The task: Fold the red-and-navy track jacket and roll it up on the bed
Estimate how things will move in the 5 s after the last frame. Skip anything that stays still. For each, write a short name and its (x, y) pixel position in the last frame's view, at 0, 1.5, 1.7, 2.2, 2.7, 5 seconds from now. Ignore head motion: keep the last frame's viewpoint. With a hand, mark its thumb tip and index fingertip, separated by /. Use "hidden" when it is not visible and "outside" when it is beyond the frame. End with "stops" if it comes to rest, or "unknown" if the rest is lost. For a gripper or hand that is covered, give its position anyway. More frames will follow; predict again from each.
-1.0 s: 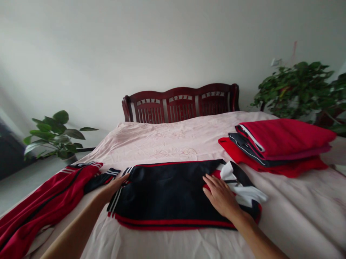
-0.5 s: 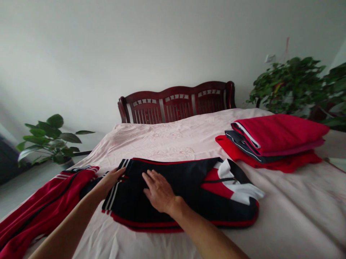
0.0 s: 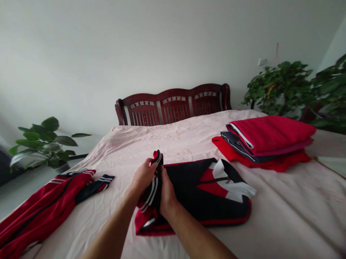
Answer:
red-and-navy track jacket with white collar: (190, 196) (197, 195) (196, 196) (197, 194) (199, 193) (204, 198)
left hand: (156, 163)/(156, 162) (196, 221)/(199, 202) (199, 220)/(200, 205) (203, 222)/(203, 209) (204, 222)/(204, 210) (222, 229)/(224, 211)
right hand: (162, 169)/(151, 165) (174, 158)/(174, 162) (164, 164)/(167, 163) (170, 155)/(168, 155) (172, 168)/(171, 162) (237, 183)/(227, 173)

